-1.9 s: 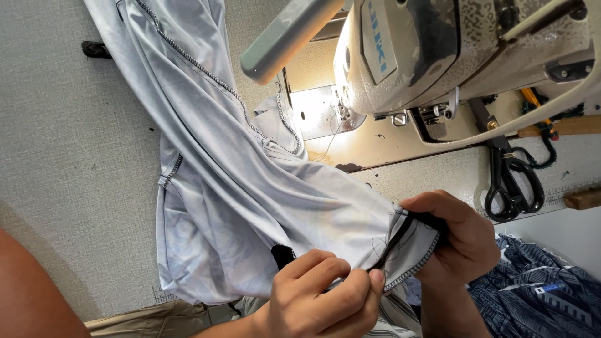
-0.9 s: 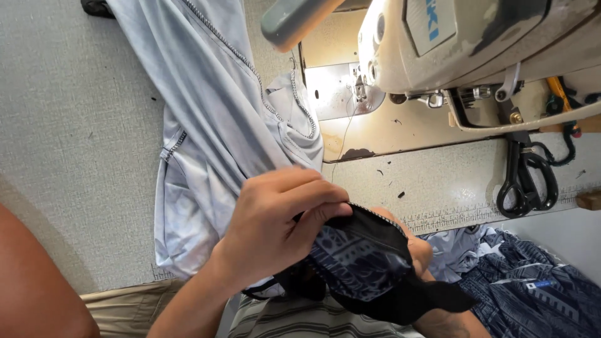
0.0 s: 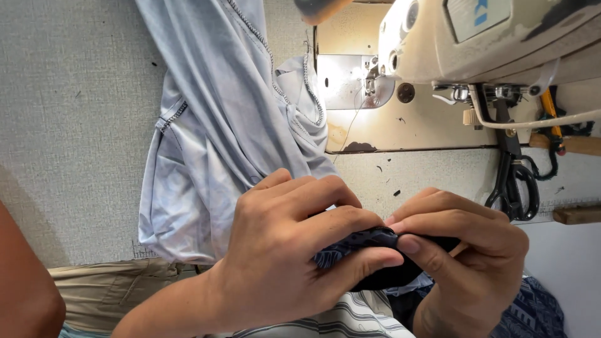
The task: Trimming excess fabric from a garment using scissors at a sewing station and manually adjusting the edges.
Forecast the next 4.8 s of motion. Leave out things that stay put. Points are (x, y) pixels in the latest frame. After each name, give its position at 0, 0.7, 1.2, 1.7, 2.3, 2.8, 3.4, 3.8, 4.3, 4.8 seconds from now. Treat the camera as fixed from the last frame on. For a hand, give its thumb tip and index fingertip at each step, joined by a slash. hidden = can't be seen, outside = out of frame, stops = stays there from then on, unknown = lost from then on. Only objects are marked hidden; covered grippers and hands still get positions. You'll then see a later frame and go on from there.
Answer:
inside-out pale blue and navy patterned shirt with black collar: (237, 133) (229, 149) (231, 157) (233, 162) (242, 157) (252, 156) (259, 153) (271, 152) (275, 154) (280, 149)
left hand: (392, 243)/(377, 226) (375, 246)/(358, 250) (358, 230)/(359, 255) (353, 239)/(371, 253) (394, 263)/(388, 233) (390, 264)/(384, 249) (404, 235)/(408, 206) (409, 287)/(408, 226) (395, 281)/(386, 239) (409, 230)/(395, 240)
right hand: (400, 237)/(398, 230) (390, 256)/(391, 244) (385, 268)/(383, 269) (388, 261)/(394, 274) (398, 250)/(403, 254) (399, 269)/(406, 270) (402, 273)/(412, 273) (403, 264)/(410, 272) (402, 264)/(408, 266) (408, 275)/(401, 249)

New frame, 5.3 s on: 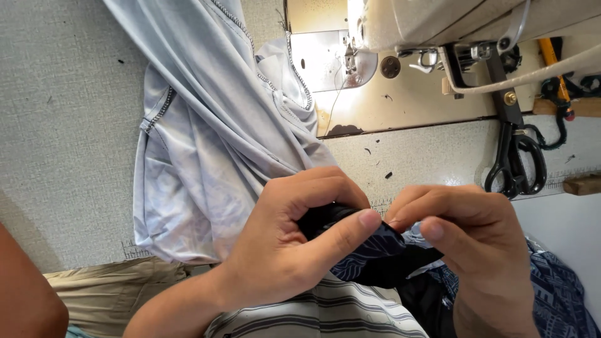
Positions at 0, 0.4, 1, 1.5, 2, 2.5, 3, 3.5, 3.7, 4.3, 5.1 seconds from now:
inside-out pale blue and navy patterned shirt with black collar: (237, 139) (239, 141) (240, 140) (270, 133) (174, 119) (205, 85) (233, 90) (247, 109) (247, 104) (273, 90) (284, 75)
left hand: (375, 214)/(371, 227) (396, 225)/(379, 234) (393, 244)/(359, 214) (255, 126)/(223, 123) (20, 64)/outside (220, 137)/(172, 91) (268, 183)/(254, 141) (293, 202)/(294, 167) (268, 178)/(310, 132) (324, 207)/(344, 147) (299, 240)/(323, 178)
right hand: (421, 230)/(395, 231) (402, 242)/(401, 243) (403, 223)/(396, 225) (342, 206)/(354, 181) (293, 228)/(279, 229) (230, 218)/(253, 138) (313, 174)/(314, 145) (345, 172)/(337, 148) (353, 191)/(337, 158) (355, 194)/(369, 170) (323, 220)/(328, 189)

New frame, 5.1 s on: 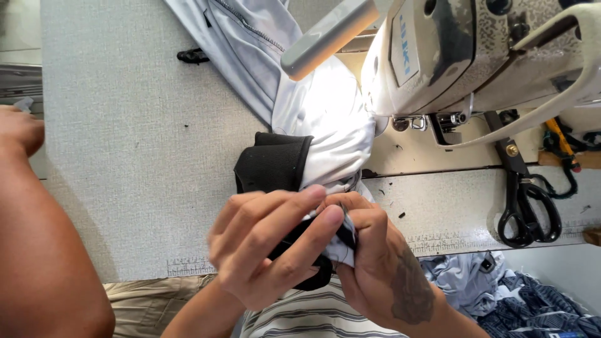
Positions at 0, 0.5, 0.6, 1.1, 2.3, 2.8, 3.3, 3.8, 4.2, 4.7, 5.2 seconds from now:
inside-out pale blue and navy patterned shirt with black collar: (310, 139) (310, 135) (310, 135) (310, 137) (325, 164) (325, 166) (317, 163) (303, 137) (316, 165) (313, 161) (314, 159)
left hand: (316, 260)/(335, 215) (310, 242)/(327, 199) (305, 224)/(325, 198) (303, 247)/(314, 192) (334, 208)/(331, 215) (365, 242)/(359, 232) (362, 211)/(356, 221) (381, 206)/(364, 184) (362, 230)/(351, 233) (348, 237)/(329, 250) (355, 252)/(335, 257)
right hand: (337, 252)/(341, 226) (330, 248)/(322, 244) (329, 247)/(323, 249) (334, 252)/(322, 227) (379, 241)/(364, 213) (395, 272)/(395, 269) (376, 267)/(382, 253) (384, 242)/(393, 238) (386, 230)/(377, 225) (364, 239)/(369, 232) (368, 257)/(373, 254)

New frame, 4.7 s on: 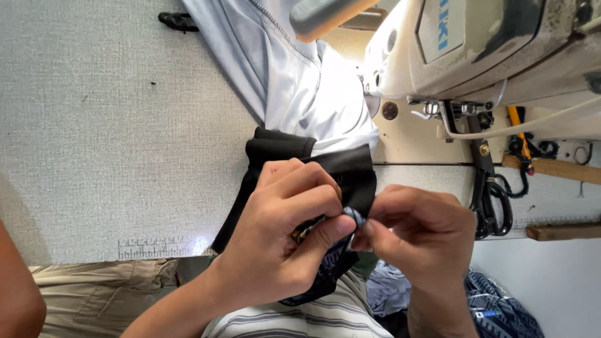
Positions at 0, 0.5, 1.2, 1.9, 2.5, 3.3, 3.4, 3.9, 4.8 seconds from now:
inside-out pale blue and navy patterned shirt with black collar: (315, 133) (313, 132) (326, 136) (347, 127) (324, 137) (313, 136) (316, 136) (329, 134) (333, 136)
left hand: (351, 217)/(328, 230) (355, 233)/(329, 238) (375, 239)/(350, 240) (396, 244)/(391, 180) (370, 233)/(359, 235) (366, 258)/(360, 240) (368, 254)/(362, 237) (376, 258)/(370, 236) (370, 249)/(361, 236)
right hand: (359, 221)/(364, 214) (358, 240)/(362, 237) (382, 222)/(387, 245) (399, 241)/(388, 251) (368, 250)/(369, 238) (377, 254)/(373, 238) (373, 251)/(371, 246) (375, 245)/(375, 247) (375, 243)/(371, 248)

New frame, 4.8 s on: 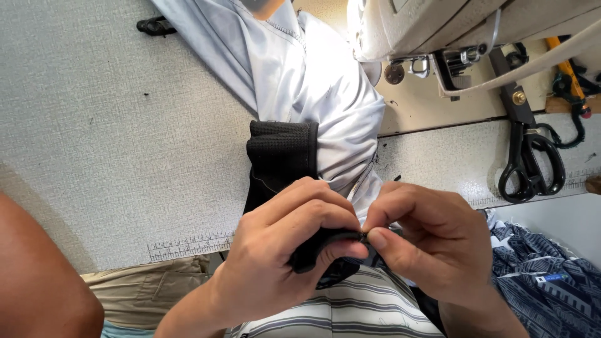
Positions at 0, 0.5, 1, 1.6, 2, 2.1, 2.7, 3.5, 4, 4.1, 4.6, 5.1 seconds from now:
inside-out pale blue and navy patterned shirt with black collar: (312, 122) (312, 124) (305, 126) (302, 129) (291, 136) (290, 136) (283, 133) (286, 128) (285, 126) (286, 127) (290, 127) (216, 148)
left hand: (363, 242)/(353, 228) (369, 260)/(349, 228) (362, 255)/(353, 238) (360, 230)/(349, 220) (362, 232)/(335, 226) (362, 228)/(337, 227) (371, 225)/(343, 226) (362, 216)/(345, 217) (359, 221)/(344, 221) (360, 217)/(349, 222) (350, 223)/(331, 221) (313, 179)/(320, 155)
right hand: (375, 232)/(373, 236) (369, 233)/(369, 230) (372, 235)/(367, 242) (374, 224)/(377, 224) (373, 232)/(369, 230) (370, 235)/(371, 225) (394, 242)/(416, 228) (398, 229)/(410, 200) (369, 229)/(387, 214) (362, 229)/(377, 218) (351, 221)/(363, 207) (246, 284)/(245, 224)

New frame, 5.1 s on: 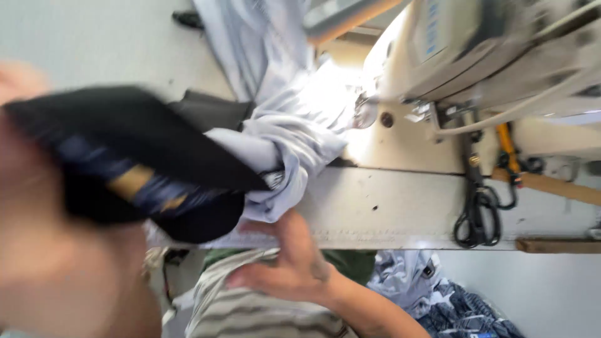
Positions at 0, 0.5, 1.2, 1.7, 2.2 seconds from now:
inside-out pale blue and navy patterned shirt with black collar: (235, 141) (165, 112) (197, 99) (181, 56) (206, 90)
left hand: (313, 187)/(324, 166) (131, 43)/(149, 6) outside outside outside
right hand: (236, 270)/(240, 218) (285, 228)/(267, 187) (330, 231)/(326, 219) (268, 233)/(265, 216) (326, 206)/(330, 184)

